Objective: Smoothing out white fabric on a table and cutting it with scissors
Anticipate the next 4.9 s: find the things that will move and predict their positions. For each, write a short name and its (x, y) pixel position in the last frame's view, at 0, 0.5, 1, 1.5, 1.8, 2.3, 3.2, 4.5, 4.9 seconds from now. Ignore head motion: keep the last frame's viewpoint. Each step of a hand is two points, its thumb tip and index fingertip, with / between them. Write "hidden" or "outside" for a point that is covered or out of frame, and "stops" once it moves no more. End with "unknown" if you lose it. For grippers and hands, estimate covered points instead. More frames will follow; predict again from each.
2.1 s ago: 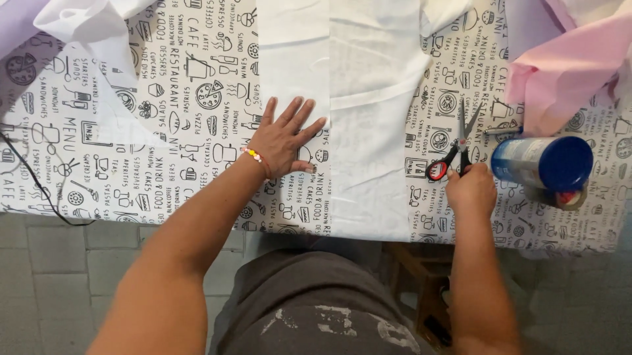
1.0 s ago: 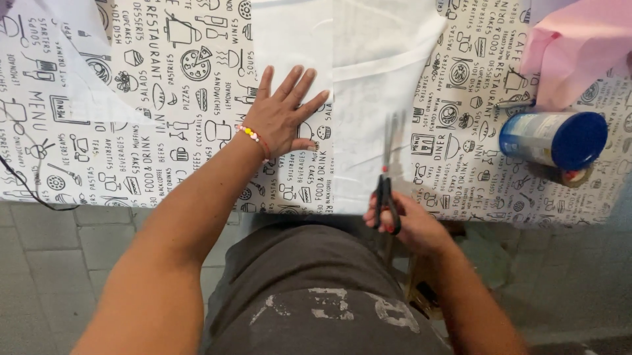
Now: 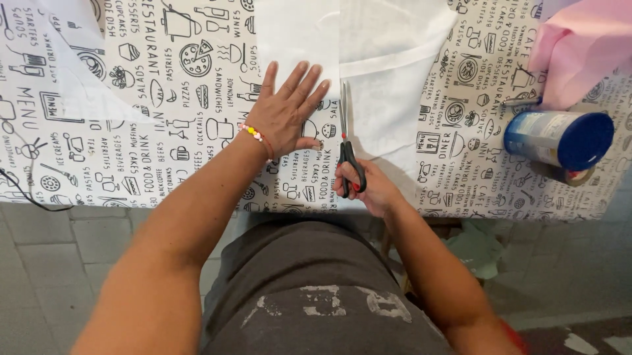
black and red scissors: (346, 140) (342, 128) (342, 127) (342, 118) (344, 117) (343, 118) (343, 107) (342, 81) (342, 72)
right hand: (339, 164)/(337, 175) (331, 152)/(333, 163) (327, 149)/(335, 162) (326, 141)/(336, 155) (328, 140)/(338, 154) (329, 139)/(337, 154) (326, 127)/(335, 146) (327, 98)/(335, 121) (327, 90)/(336, 115)

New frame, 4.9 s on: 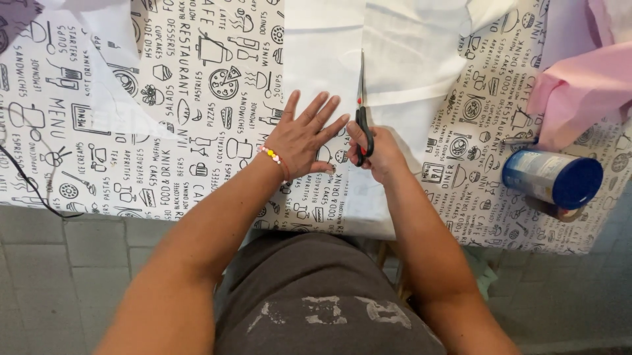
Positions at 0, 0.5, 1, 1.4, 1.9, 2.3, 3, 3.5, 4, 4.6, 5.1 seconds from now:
black and red scissors: (360, 104) (362, 91) (361, 82) (361, 78) (364, 66) (365, 51) (366, 35) (368, 24) (369, 12) (370, 0) outside
right hand: (346, 119)/(351, 142) (346, 104)/(352, 129) (347, 96)/(351, 123) (348, 92)/(352, 119) (350, 78)/(354, 107) (351, 64)/(355, 95) (352, 47)/(357, 81) (353, 36)/(357, 72) (356, 23)/(359, 61) (357, 10)/(362, 50) outside/(365, 34)

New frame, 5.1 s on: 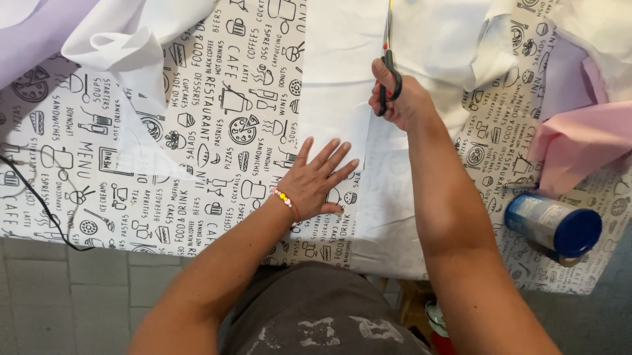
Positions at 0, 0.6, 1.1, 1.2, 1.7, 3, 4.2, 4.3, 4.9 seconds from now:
black and red scissors: (387, 48) (387, 39) (389, 35) (391, 34) (391, 31) (405, 27) (413, 201) (409, 203) (389, 209)
white fabric strip: (342, 81) (342, 81) (342, 81) (342, 81) (342, 81) (342, 81) (333, 78) (329, 87) (275, 156)
left hand: (342, 214)/(358, 162) (343, 214)/(357, 162) (342, 215)/(358, 162) (343, 214)/(358, 162) (343, 214)/(357, 162) (344, 214)/(358, 161) (320, 169)/(331, 154) (312, 180)/(323, 165) (207, 236)/(211, 223)
right hand: (373, 58)/(378, 91) (375, 49)/(380, 83) (375, 43)/(381, 78) (382, 40)/(382, 77) (380, 38)/(384, 79) (404, 29)/(387, 72) (396, 220)/(394, 228) (394, 224)/(393, 232) (382, 240)/(392, 237)

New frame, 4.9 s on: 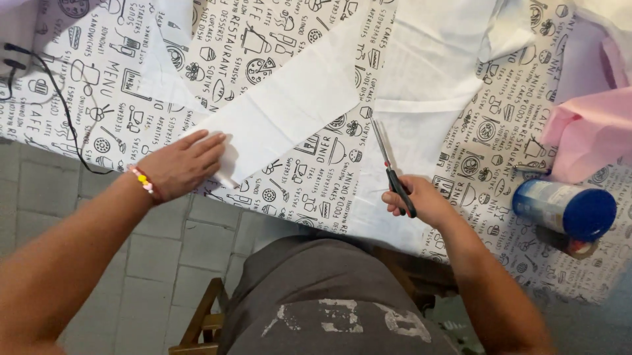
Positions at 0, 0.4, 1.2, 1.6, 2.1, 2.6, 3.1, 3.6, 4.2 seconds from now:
black and red scissors: (389, 167) (371, 164) (364, 162) (363, 166) (354, 157) (351, 147) (350, 144) (348, 140) (346, 134)
white fabric strip: (283, 108) (261, 116) (247, 114) stops
left hand: (207, 173)/(213, 162) (173, 160)/(189, 149) (323, 166)/(332, 112) stops
right hand: (378, 196)/(389, 197) (368, 191)/(376, 195) (359, 185)/(370, 193) (359, 190)/(369, 202) (348, 178)/(359, 189) (341, 169)/(355, 181) (339, 167)/(353, 179) (337, 162)/(353, 175) (334, 156)/(350, 169)

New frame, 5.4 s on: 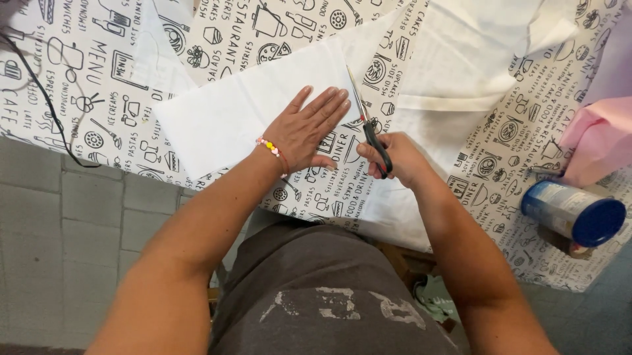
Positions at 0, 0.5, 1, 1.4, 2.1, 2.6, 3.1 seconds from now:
black and red scissors: (365, 120) (363, 113) (361, 106) (360, 101) (357, 87) (357, 81) (356, 82)
right hand: (352, 146)/(369, 159) (350, 138)/(367, 153) (347, 131)/(364, 146) (348, 126)/(365, 142) (347, 112)/(364, 129) (346, 107)/(364, 124) (347, 110)/(363, 123)

